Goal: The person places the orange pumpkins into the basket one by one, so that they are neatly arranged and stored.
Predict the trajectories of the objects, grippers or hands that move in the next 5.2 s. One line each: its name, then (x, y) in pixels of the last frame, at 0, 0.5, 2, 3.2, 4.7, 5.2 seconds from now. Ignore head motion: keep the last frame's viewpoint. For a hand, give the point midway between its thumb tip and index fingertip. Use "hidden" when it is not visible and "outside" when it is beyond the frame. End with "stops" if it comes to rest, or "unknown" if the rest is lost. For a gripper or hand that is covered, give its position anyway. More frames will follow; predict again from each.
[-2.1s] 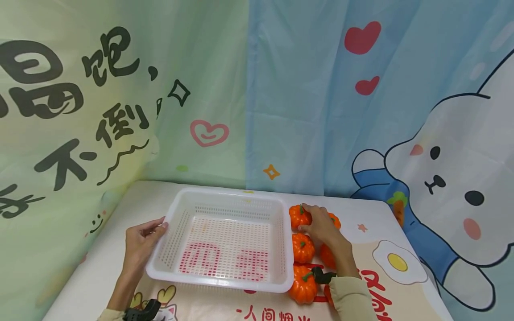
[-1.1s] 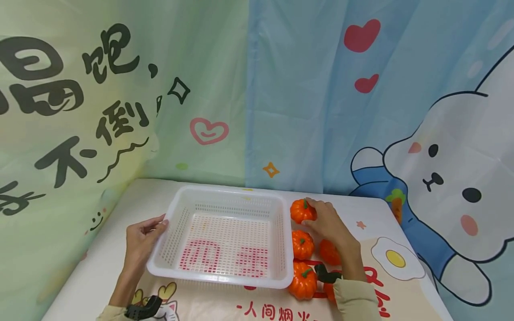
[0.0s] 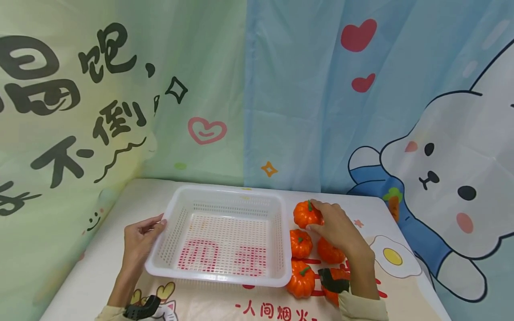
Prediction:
small orange pumpkin: (308, 215) (305, 216) (274, 227) (241, 240) (203, 250) (198, 253)
right hand: (312, 213) (310, 215) (281, 224) (248, 237) (211, 247) (206, 251)

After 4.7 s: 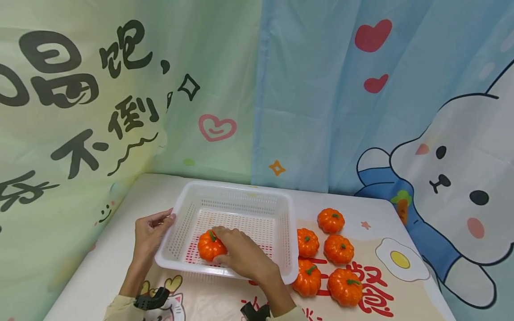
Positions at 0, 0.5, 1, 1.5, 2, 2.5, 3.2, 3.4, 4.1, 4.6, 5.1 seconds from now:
small orange pumpkin: (212, 245) (206, 248) (200, 248) (198, 249) stops
right hand: (219, 242) (214, 246) (209, 245) (206, 244) (202, 245) (203, 246) (204, 246) (206, 245) (220, 230) (234, 222) (253, 214)

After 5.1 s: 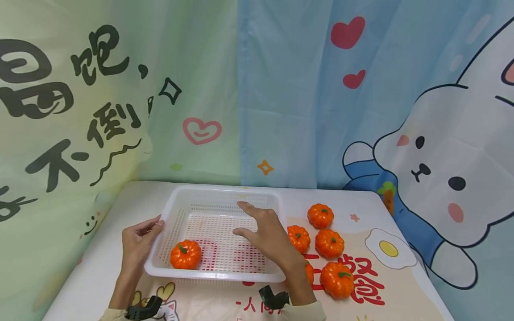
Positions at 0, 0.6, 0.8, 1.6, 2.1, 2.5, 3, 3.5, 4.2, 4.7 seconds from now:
right hand: (243, 215) (258, 209) (266, 206) (285, 206) (300, 204) (311, 204) (319, 204) (320, 206) (327, 210) (326, 212)

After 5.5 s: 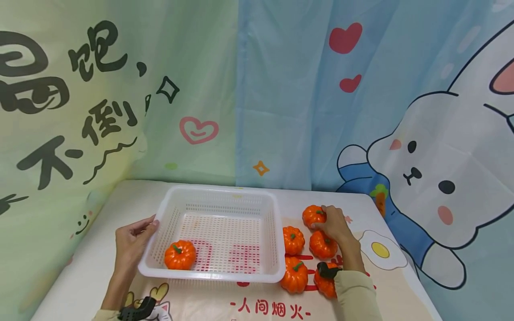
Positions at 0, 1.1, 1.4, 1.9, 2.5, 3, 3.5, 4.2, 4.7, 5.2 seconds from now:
small orange pumpkin: (314, 217) (316, 213) (315, 211) (313, 209) (307, 206) (299, 205) (291, 205) (272, 207) (258, 210) (245, 212)
right hand: (321, 214) (323, 210) (322, 209) (321, 207) (314, 204) (306, 203) (299, 203) (282, 205) (267, 208) (253, 209)

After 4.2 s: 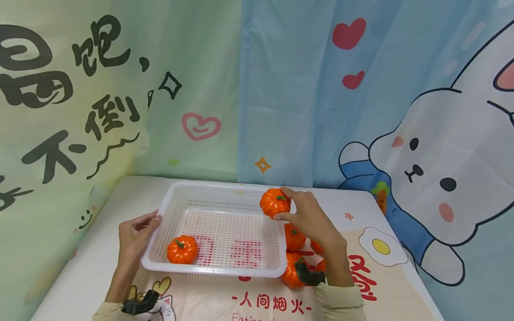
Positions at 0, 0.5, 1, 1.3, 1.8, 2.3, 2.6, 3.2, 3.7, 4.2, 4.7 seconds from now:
small orange pumpkin: (275, 203) (261, 206) (248, 208) (241, 209) (230, 209) (221, 210) (216, 210) (209, 213) (204, 211) (200, 209) (197, 210)
right hand: (283, 201) (268, 204) (255, 205) (248, 207) (238, 208) (228, 211) (223, 210) (216, 211) (212, 210) (208, 207) (204, 208)

